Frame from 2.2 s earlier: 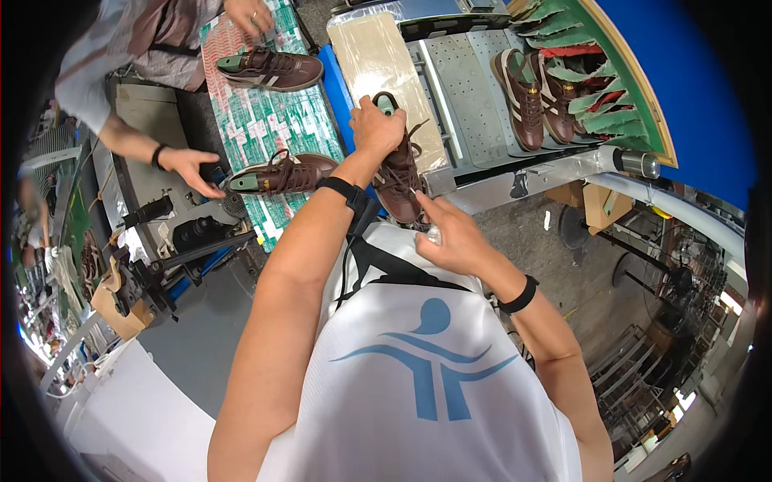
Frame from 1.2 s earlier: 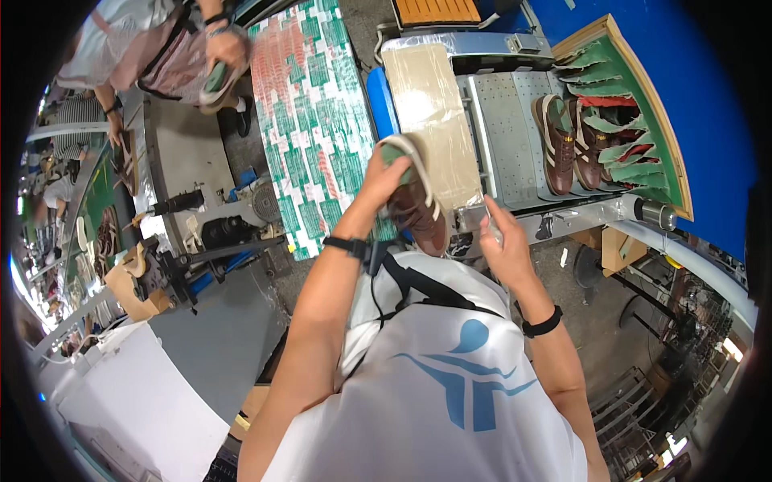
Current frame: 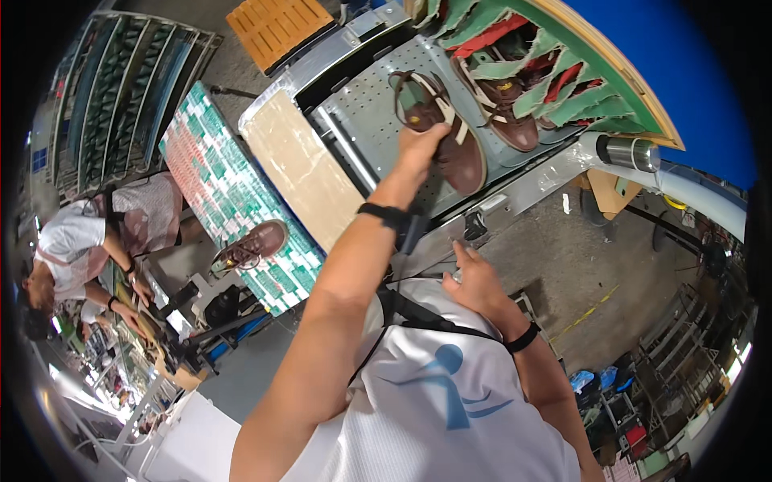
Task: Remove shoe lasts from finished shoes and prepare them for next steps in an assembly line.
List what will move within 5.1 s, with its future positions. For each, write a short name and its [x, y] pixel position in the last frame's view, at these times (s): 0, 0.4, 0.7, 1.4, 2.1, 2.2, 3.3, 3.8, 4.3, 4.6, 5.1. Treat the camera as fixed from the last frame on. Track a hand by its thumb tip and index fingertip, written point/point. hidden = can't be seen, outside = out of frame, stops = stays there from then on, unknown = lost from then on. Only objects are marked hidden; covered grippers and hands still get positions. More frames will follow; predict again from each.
brown sneaker with green last: [442, 133] [311, 219] [322, 224] [309, 214] [319, 219] [322, 224] stops
small white-handled lace hook tool: [457, 276] [417, 282] [360, 284] [316, 281] [333, 309] [346, 311] [344, 260] [352, 270] [345, 296] [338, 295] [334, 288]
left hand: [445, 125]/[438, 121] [324, 218]/[308, 204] [333, 232]/[313, 211] [313, 207]/[302, 188] [315, 205]/[297, 185] [316, 203]/[296, 186] [325, 184]/[303, 180] stops
right hand: [445, 276]/[456, 243] [407, 284]/[413, 248] [348, 288]/[343, 245] [310, 280]/[309, 240] [326, 318]/[319, 277] [336, 319]/[326, 277] [341, 258]/[346, 221] [346, 269]/[353, 230] [341, 290]/[338, 251] [333, 292]/[324, 253] [329, 288]/[320, 250]

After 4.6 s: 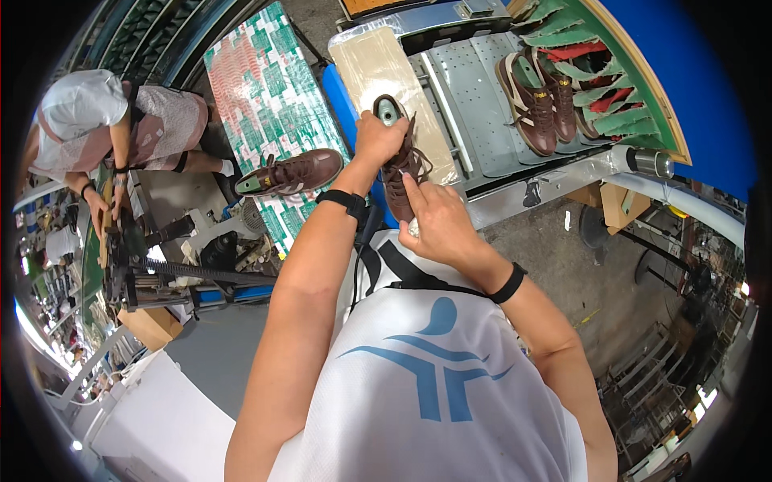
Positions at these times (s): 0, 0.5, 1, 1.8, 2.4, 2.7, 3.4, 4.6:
brown sneaker with green last: [399, 163] [400, 160] [394, 165] [280, 140] [285, 136] stops
brown sneaker with green last: [531, 105] [531, 105] [531, 105] [531, 105] [529, 106] [487, 106] [395, 150] [396, 154]
small white-handled lace hook tool: [414, 227] [406, 221] [413, 222] [477, 231] [510, 236] [504, 233] [434, 196] [433, 192]
left hand: [404, 120]/[371, 119] [405, 121]/[371, 120] [399, 125]/[373, 121] [341, 129]/[314, 118] [532, 104]/[504, 90] [462, 96]/[460, 102] [372, 163]/[371, 156] [398, 111]/[358, 106]
right hand: [407, 223]/[411, 177] [400, 220]/[401, 177] [404, 225]/[404, 183] [472, 240]/[479, 212] [503, 237]/[508, 218] [497, 233]/[502, 217] [420, 199]/[425, 160] [424, 193]/[429, 150]

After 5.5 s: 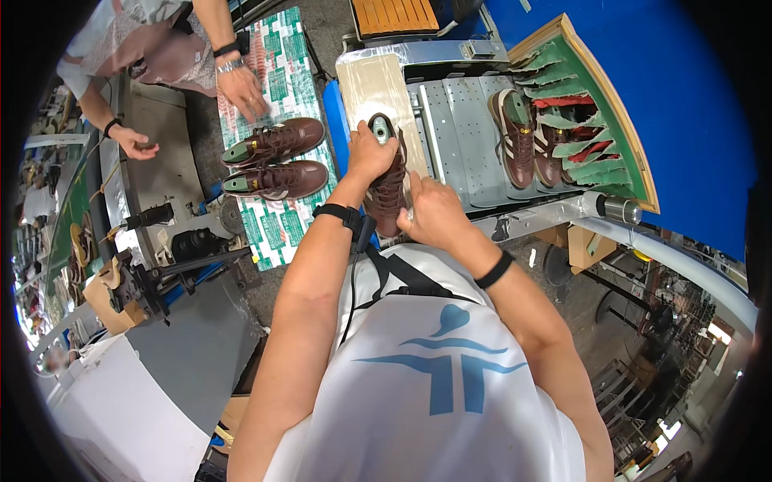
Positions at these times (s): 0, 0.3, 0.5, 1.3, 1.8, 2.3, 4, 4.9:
brown sneaker with green last: [386, 178] [385, 178] [386, 180] [385, 181] [387, 174] [381, 175] [270, 166] [270, 166]
brown sneaker with green last: [516, 139] [516, 139] [516, 139] [516, 139] [516, 139] [516, 139] [492, 142] [380, 180]
small white-handled lace hook tool: [409, 216] [416, 207] [423, 232] [405, 228] [386, 231] [388, 230] hidden [404, 230]
left hand: [393, 140]/[361, 124] [392, 140]/[360, 123] [392, 141]/[360, 122] [392, 140]/[361, 124] [398, 141]/[362, 123] [396, 140]/[360, 123] [504, 134]/[493, 125] [358, 182]/[358, 181]
right hand: [404, 215]/[415, 179] [410, 211]/[424, 180] [417, 231]/[431, 192] [397, 228]/[404, 185] [379, 231]/[383, 192] [381, 231]/[389, 189] [473, 251]/[484, 229] [392, 230]/[403, 190]

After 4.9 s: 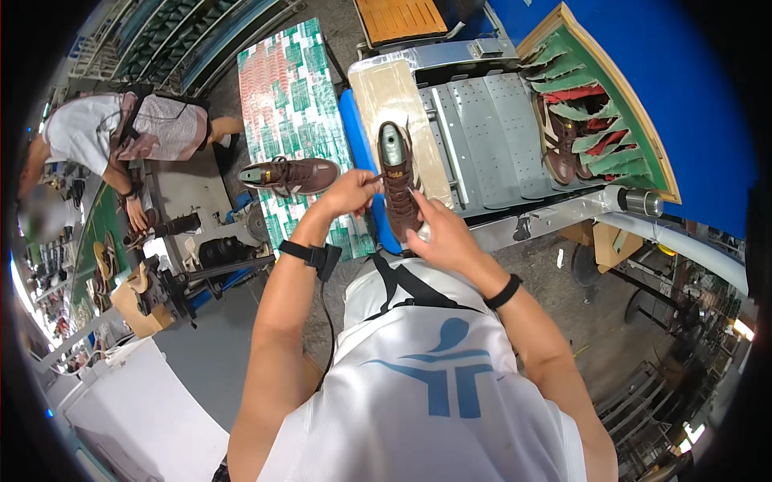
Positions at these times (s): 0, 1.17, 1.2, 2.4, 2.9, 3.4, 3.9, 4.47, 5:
brown sneaker with green last: [399, 184] [400, 186] [399, 186] [403, 191] [404, 190] [405, 180] [407, 170] [305, 142] [302, 136]
brown sneaker with green last: [557, 145] [557, 145] [557, 145] [557, 145] [557, 145] [557, 145] [557, 145] [557, 145] [524, 140]
small white-handled lace hook tool: [423, 233] [421, 233] [422, 236] [417, 242] [426, 256] [398, 236] [395, 233] [443, 254] [479, 260]
left hand: [378, 188]/[378, 187] [411, 145]/[376, 141] [410, 145]/[377, 141] [408, 147]/[378, 140] [411, 147]/[380, 141] [414, 144]/[381, 140] [412, 146]/[384, 141] [276, 129]/[253, 142] [537, 156]/[505, 140]
right hand: [412, 233]/[421, 193] [410, 227]/[420, 186] [409, 231]/[421, 190] [409, 237]/[424, 200] [419, 247]/[435, 211] [391, 235]/[402, 195] [387, 235]/[390, 197] [433, 254]/[440, 215] [471, 260]/[484, 243]

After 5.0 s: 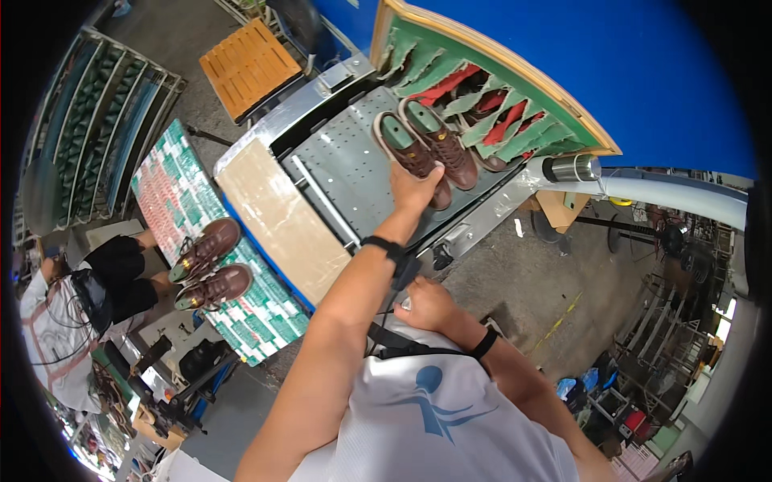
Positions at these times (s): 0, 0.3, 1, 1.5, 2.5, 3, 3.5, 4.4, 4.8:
brown sneaker with green last: [413, 160] [429, 158] [265, 306] [233, 321] [264, 300] [274, 296] [273, 294] [281, 291] [281, 290]
small white-handled lace hook tool: [407, 304] [427, 300] [346, 307] [309, 310] [322, 304] [325, 300] [319, 290] [334, 294] [326, 307]
left hand: [434, 170]/[397, 163] [421, 164]/[396, 155] [304, 275]/[273, 243] [281, 240]/[266, 222] [295, 216]/[267, 212] stops
right hand: [398, 308]/[407, 283] [418, 303]/[430, 273] [336, 315]/[332, 274] [302, 309]/[291, 269] [316, 310]/[315, 271] [319, 302]/[310, 261] [313, 290]/[325, 267] [319, 299]/[320, 261] [317, 310]/[322, 270]

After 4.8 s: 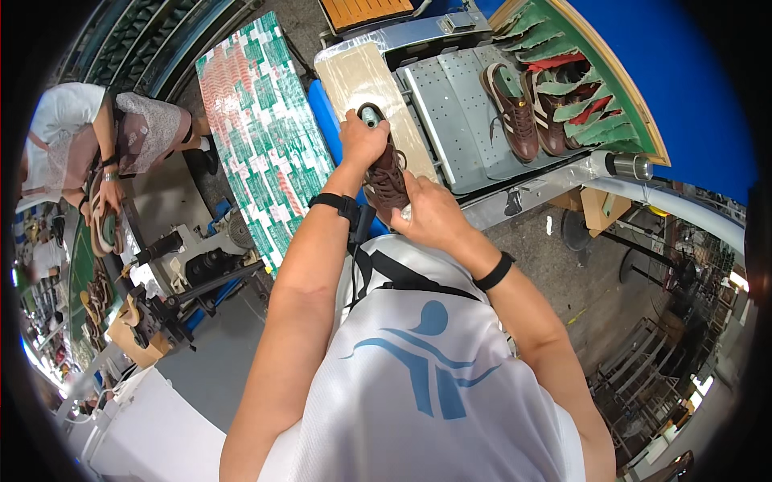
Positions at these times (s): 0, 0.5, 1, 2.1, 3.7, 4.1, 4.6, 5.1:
brown sneaker with green last: [384, 170] [388, 171] [388, 162] [386, 167] [270, 169] stops
brown sneaker with green last: [514, 113] [514, 113] [514, 113] [514, 113] [517, 110] [421, 138] [385, 170] [378, 155]
small white-handled lace hook tool: [405, 213] [418, 225] [388, 221] [392, 226] [505, 246] [482, 239] [407, 220] [374, 211]
left hand: [385, 123]/[354, 114] [386, 124]/[356, 116] [388, 123]/[357, 115] [388, 126]/[358, 118] [515, 120]/[495, 114] [407, 153]/[389, 142] [330, 164]/[327, 157] [392, 140]/[369, 127]
right hand: [397, 213]/[411, 176] [408, 222]/[423, 195] [382, 219]/[388, 177] [387, 223]/[390, 179] [495, 244]/[507, 218] [472, 237]/[482, 205] [395, 221]/[399, 175] [364, 217]/[372, 182]

